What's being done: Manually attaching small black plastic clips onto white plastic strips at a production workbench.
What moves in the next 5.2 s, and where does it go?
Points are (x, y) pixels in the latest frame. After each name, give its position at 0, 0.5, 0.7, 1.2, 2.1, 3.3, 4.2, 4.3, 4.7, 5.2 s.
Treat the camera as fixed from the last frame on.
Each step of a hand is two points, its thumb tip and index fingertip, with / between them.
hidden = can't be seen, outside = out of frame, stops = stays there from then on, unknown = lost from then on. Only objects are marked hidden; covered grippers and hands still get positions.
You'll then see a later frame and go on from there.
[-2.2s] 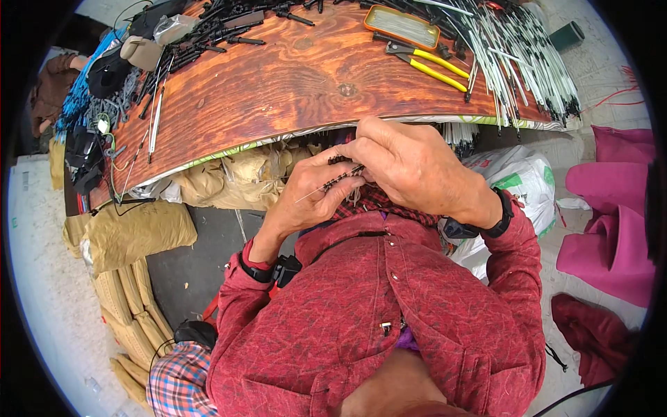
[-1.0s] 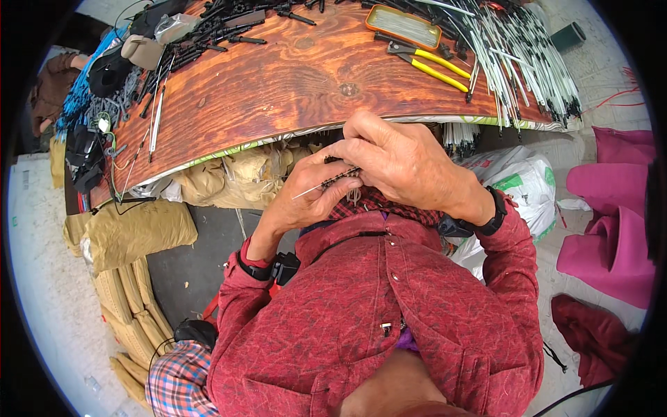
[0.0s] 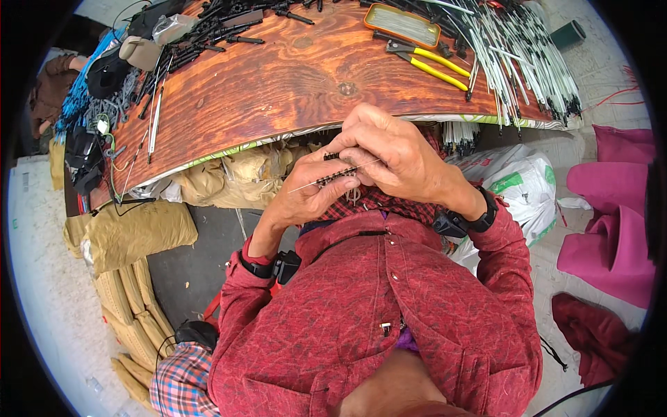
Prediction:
right hand: (347, 158)/(342, 149) (352, 173)/(345, 155) (351, 167)/(345, 152) (351, 168)/(344, 151) (347, 154)/(345, 146) (348, 164)/(340, 154) (343, 158)/(340, 151) (343, 158)/(340, 151) (352, 165)/(343, 152) (359, 164)/(343, 153)

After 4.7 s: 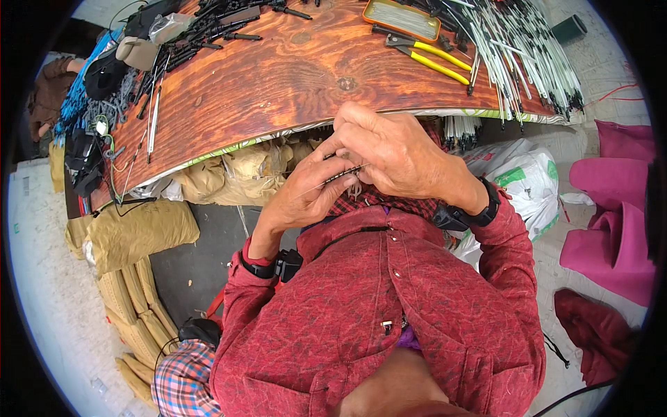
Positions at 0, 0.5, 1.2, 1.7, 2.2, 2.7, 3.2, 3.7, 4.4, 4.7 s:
bundle of white ribs with black tips: (342, 172) (348, 170) (348, 168) (343, 168) (332, 157) (334, 159) (330, 158) (332, 173) (318, 165) (312, 161)
thin metal wire: (333, 179) (342, 175) (352, 170) (344, 172) (337, 153) (342, 151) hidden hidden hidden (255, 110)
left hand: (356, 182)/(361, 170) (358, 180)/(366, 163) (358, 179)/(370, 164) (356, 177)/(366, 166) (348, 169)/(353, 161) (350, 166)/(356, 160) (338, 162)/(343, 146) (314, 142)/(321, 147) (296, 124)/(306, 108) (287, 115)/(296, 102)
right hand: (353, 162)/(343, 148) (360, 160)/(344, 150) (371, 148)/(365, 138) (356, 151)/(354, 141) (365, 134)/(371, 124) (362, 133)/(369, 127) (348, 129)/(353, 124) (317, 185)/(314, 168) (310, 190)/(316, 181) (304, 170)/(307, 174)

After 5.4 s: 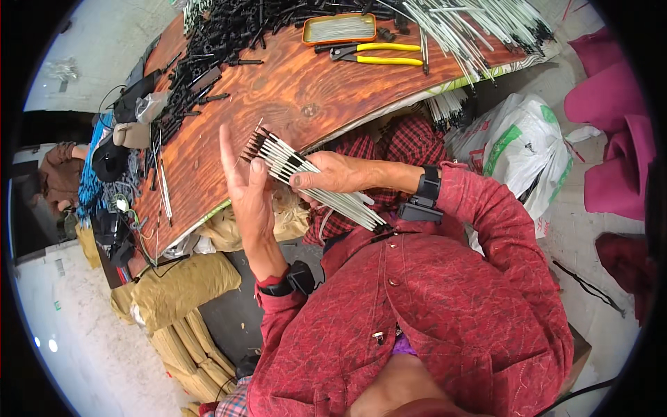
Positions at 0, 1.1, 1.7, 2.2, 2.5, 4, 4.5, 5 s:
bundle of white ribs with black tips: (304, 177) (303, 179) (289, 185) (275, 209) (270, 218) (290, 138) (290, 132) (292, 121)
thin metal wire: (251, 141) hidden hidden hidden hidden (277, 175) (291, 165) (304, 136)
left hand: (258, 155)/(224, 127) (285, 151)/(308, 146) (245, 159)/(267, 145) (196, 176)/(207, 167) (186, 184)/(194, 173) (318, 165)/(323, 155) (322, 158)/(321, 147) (324, 147)/(318, 131)
right hand: (289, 182)/(301, 195) (302, 189)/(283, 160) (330, 133)/(330, 172) (322, 183)/(338, 223) (306, 199)/(319, 238) (271, 103)/(269, 115) (273, 97)/(272, 113) (274, 80)/(275, 94)

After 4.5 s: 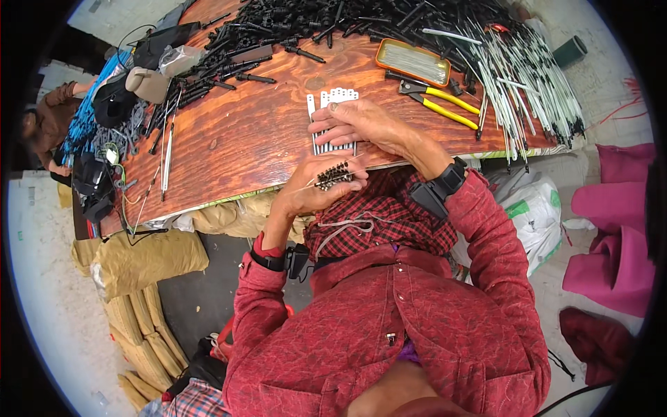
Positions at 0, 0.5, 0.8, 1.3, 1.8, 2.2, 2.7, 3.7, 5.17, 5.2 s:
bundle of white ribs with black tips: (333, 149) (338, 137) stops
thin metal wire: (325, 183) (346, 158) (350, 164) (353, 167) (355, 171) (358, 173) (363, 173) (370, 169) (379, 165) (379, 165)
left hand: (360, 187)/(362, 176) (365, 177)/(360, 157) (368, 179)/(367, 163) (366, 179)/(367, 165) (364, 178)/(367, 169) (365, 178)/(365, 171) (366, 180)/(366, 171) (366, 178)/(366, 169) (360, 180)/(361, 172) (360, 180)/(361, 173)
right hand: (330, 107)/(316, 120) (337, 89)/(326, 101) (408, 63)/(409, 58) (413, 64)/(418, 61) (418, 48)/(418, 46) (363, 94)/(365, 93) (361, 97)/(358, 99) (341, 107)/(340, 105) (380, 120)/(380, 118) (380, 123)/(380, 121)

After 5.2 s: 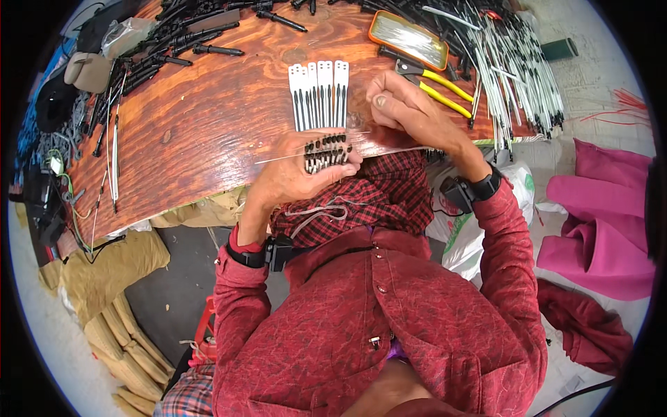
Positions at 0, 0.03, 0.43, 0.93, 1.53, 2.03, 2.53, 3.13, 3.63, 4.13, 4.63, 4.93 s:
single white rib with black tip: hidden hidden hidden (363, 108) (370, 111) (370, 123) (353, 126) (438, 140) hidden hidden hidden hidden
left hand: (349, 172)/(349, 162) (350, 172)/(349, 163) (344, 167)/(345, 148) (343, 164)/(340, 137) (346, 165)/(339, 137) (347, 162)/(341, 140) (331, 162)/(329, 138) (343, 154)/(343, 152) (338, 154)/(339, 152) (341, 161)/(342, 154) (350, 163)/(348, 149) (346, 161)/(347, 156)
right hand: (374, 103)/(372, 101) (375, 107)/(373, 105) (343, 145)/(337, 137) (346, 145)/(353, 139) (350, 142)/(350, 134) (367, 137)/(369, 131) (349, 156)/(343, 149) (463, 149)/(461, 145) (602, 55)/(602, 49) (464, 48)/(460, 40) (371, 92)/(365, 87) (369, 93)/(363, 86)

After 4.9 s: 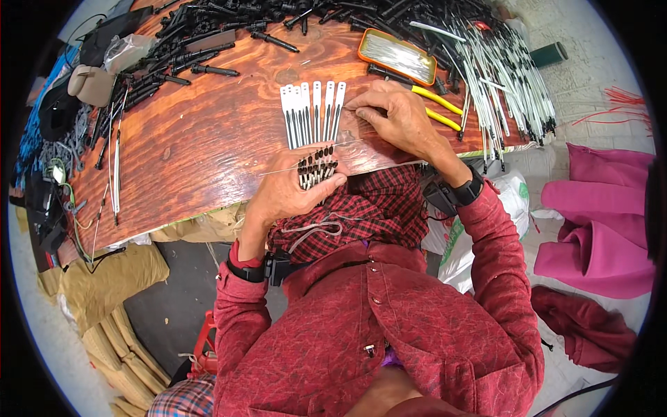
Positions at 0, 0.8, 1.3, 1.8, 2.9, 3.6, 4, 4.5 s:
right hand: (359, 111)/(353, 105) (354, 110)/(347, 104) (351, 105)/(344, 101) (345, 106)/(340, 100) (338, 103)/(329, 99) (336, 105)/(327, 100) (333, 102)/(327, 100) (327, 102)/(321, 100)

